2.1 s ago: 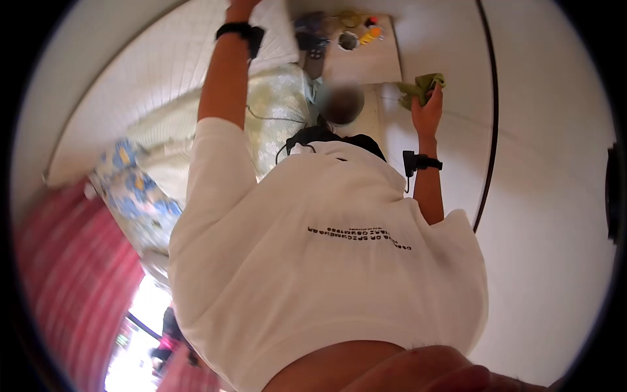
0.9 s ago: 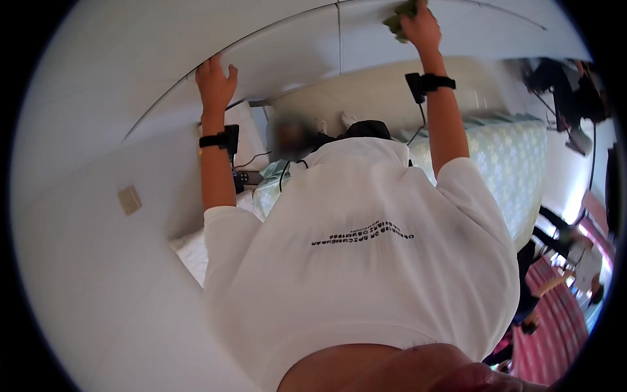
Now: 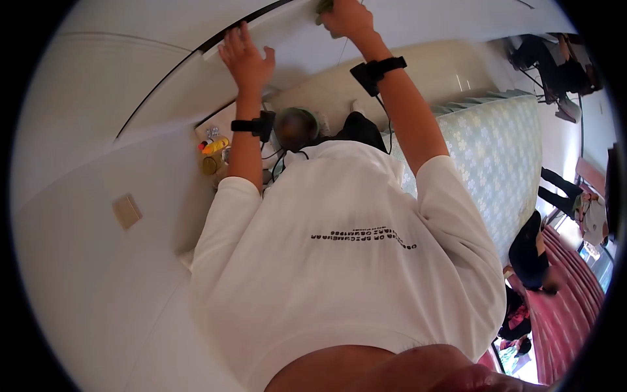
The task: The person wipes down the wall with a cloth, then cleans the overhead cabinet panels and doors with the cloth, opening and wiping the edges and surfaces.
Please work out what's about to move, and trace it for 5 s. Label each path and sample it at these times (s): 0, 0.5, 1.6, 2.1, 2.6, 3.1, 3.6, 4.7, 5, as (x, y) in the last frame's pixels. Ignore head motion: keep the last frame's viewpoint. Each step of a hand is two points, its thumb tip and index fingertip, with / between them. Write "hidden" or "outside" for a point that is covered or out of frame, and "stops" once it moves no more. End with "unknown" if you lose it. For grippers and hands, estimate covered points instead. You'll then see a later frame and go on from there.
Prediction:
green cleaning cloth: (324, 10) (332, 22) (327, 15) (314, 24) (317, 5) (296, 22) (255, 74) (323, 20) (302, 37)
white cabinet door: (292, 47) (288, 60) (286, 53) (290, 55) (297, 55) (288, 66) (309, 46) (294, 74) (296, 68)
left hand: (260, 48)/(240, 25) (256, 64)/(240, 41) (258, 61)/(231, 39) (260, 61)/(236, 40) (259, 55)/(244, 46) (261, 67)/(247, 59) (258, 76)/(250, 59) (276, 89)/(271, 69) (275, 87)/(272, 68)
right hand: (327, 11)/outside (330, 17)/outside (326, 18)/outside (316, 21)/(308, 8) outside (299, 10)/(298, 0) (253, 66)/(258, 59) (328, 12)/(324, 1) (308, 47)/(293, 30)

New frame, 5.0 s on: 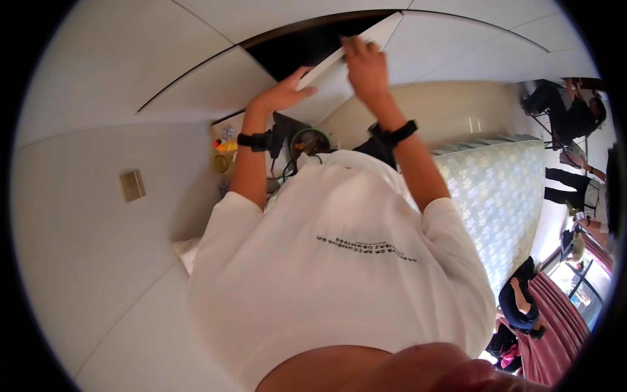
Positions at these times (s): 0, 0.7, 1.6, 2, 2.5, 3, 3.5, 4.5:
green cleaning cloth: (353, 47) (382, 36) (376, 31) (281, 54) (402, 14) (431, 14) (461, 21) (484, 63)
white cabinet door: (338, 76) (342, 73) (334, 64) (337, 45) (330, 42) (326, 43) (333, 43) (387, 29)
white cabinet door: (441, 47) (441, 47) (441, 47) (441, 47) (441, 47) (441, 47) (441, 47) (481, 57)
left hand: (317, 88)/(315, 71) (316, 88)/(316, 72) (282, 64)/(274, 60) (274, 61)/(265, 55) (259, 54)/(248, 52) (240, 51)/(236, 47) (256, 55)/(244, 41) (438, 31)/(441, 27)
right hand: (356, 58)/(346, 39) (388, 41)/(381, 16) (377, 38)/(371, 11) (288, 66)/(276, 41) (408, 28)/(402, 1) (441, 27)/(434, 1) (469, 29)/(472, 10) (489, 73)/(492, 55)

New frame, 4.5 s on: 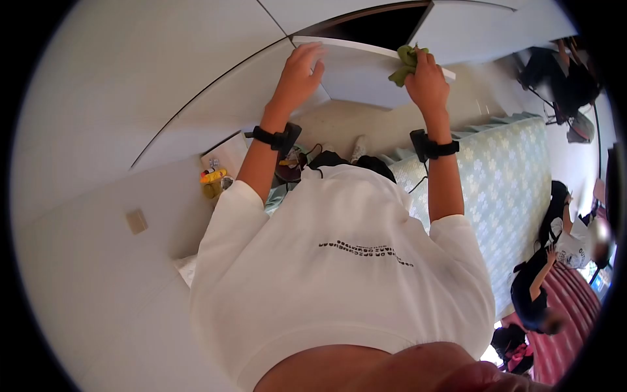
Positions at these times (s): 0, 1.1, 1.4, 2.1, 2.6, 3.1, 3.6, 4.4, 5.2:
green cleaning cloth: (406, 65) (391, 143) (360, 107) (344, 93) (351, 111) (322, 66) (343, 100) (343, 148) (306, 52)
white cabinet door: (364, 76) (336, 92) (357, 130) (345, 129) (322, 102) (329, 129) (313, 103) (297, 112) (298, 122)
left hand: (320, 59)/(326, 51) (380, 150)/(407, 137) (353, 112)/(363, 100) (351, 113)/(358, 92) (364, 136)/(371, 132) (331, 67)/(331, 60) (387, 132)/(375, 126) (339, 130)/(340, 115) (331, 177)/(324, 122)
right hand: (415, 75)/(416, 50) (396, 135)/(409, 120) (378, 144)/(389, 135) (370, 152)/(379, 146) (367, 154)/(375, 146) (362, 154)/(372, 146) (361, 157)/(371, 153) (328, 151)/(340, 131) (301, 64)/(312, 43)

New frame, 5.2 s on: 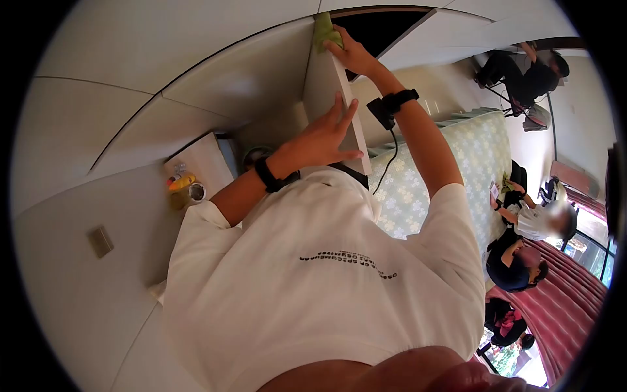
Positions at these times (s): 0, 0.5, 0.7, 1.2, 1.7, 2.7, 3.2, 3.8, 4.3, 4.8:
green cleaning cloth: (326, 34) (380, 120) (406, 135) (406, 106) (438, 118) (434, 73) (456, 119) (452, 37) (467, 56) (481, 87)
white cabinet door: (328, 98) (353, 90) (354, 78) (402, 88) (423, 92) (381, 37) (398, 65) (421, 44) (428, 45) (429, 44)
white cabinet door: (441, 37) (441, 37) (441, 37) (441, 37) (441, 37) (441, 37) (441, 37) (494, 22) (502, 36) (498, 62)
left hand: (361, 156)/(353, 101) (370, 129)/(372, 95) (373, 121)/(380, 88) (399, 65)/(388, 64) (412, 64)/(402, 63) (430, 84)/(423, 67) (419, 78)/(416, 66) (430, 54)/(433, 49) (424, 43)/(426, 36) (422, 31)/(424, 24)
right hand: (324, 45)/(331, 28) (391, 124)/(374, 126) (421, 140)/(404, 128) (405, 120)/(404, 107) (439, 119)/(436, 114) (439, 79)/(437, 76) (461, 113)/(458, 112) (451, 35)/(451, 15) (466, 51)/(459, 33) (481, 82)/(480, 70)

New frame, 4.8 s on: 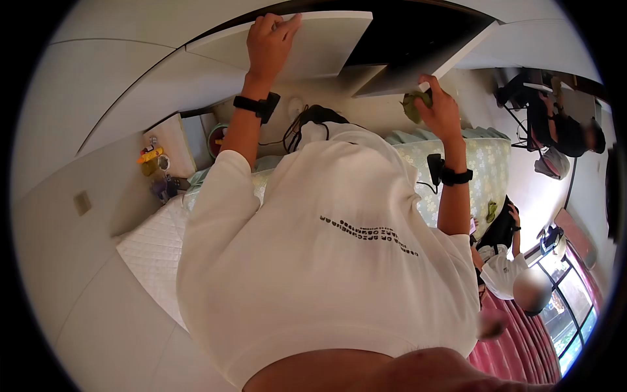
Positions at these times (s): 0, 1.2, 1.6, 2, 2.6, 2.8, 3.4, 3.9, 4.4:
green cleaning cloth: (415, 105) (466, 124) (460, 91) (483, 42) (472, 76) (474, 91) (438, 116) (469, 65) (445, 68)
white cabinet door: (426, 67) (459, 76) (460, 66) (456, 67) (462, 79) (457, 95) (460, 79) (412, 73) (392, 75)
left hand: (303, 27)/(302, 18) (414, 95)/(425, 74) (432, 119)/(440, 112) (437, 117)/(443, 104) (436, 119)/(440, 111) (433, 110)/(438, 103) (439, 121)/(455, 113) (470, 54)/(478, 56) (426, 58)/(450, 55)
right hand: (418, 97)/(420, 78) (471, 127)/(480, 124) (459, 93)/(464, 84) (482, 49)/(485, 43) (463, 98)/(463, 94) (454, 116)/(455, 111) (428, 123)/(451, 130) (409, 70)/(441, 74) (417, 70)/(440, 77)

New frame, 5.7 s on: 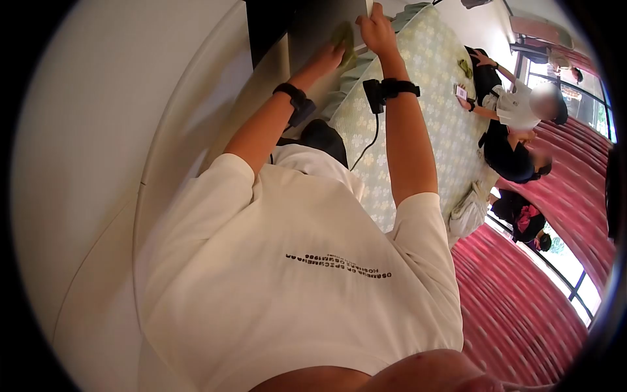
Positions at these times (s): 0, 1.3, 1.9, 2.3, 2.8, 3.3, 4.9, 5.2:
green cleaning cloth: (343, 43) hidden (349, 48) outside (353, 2) (348, 8) hidden outside
white cabinet door: (321, 29) hidden (311, 39) (334, 37) (320, 43) (323, 2) outside outside

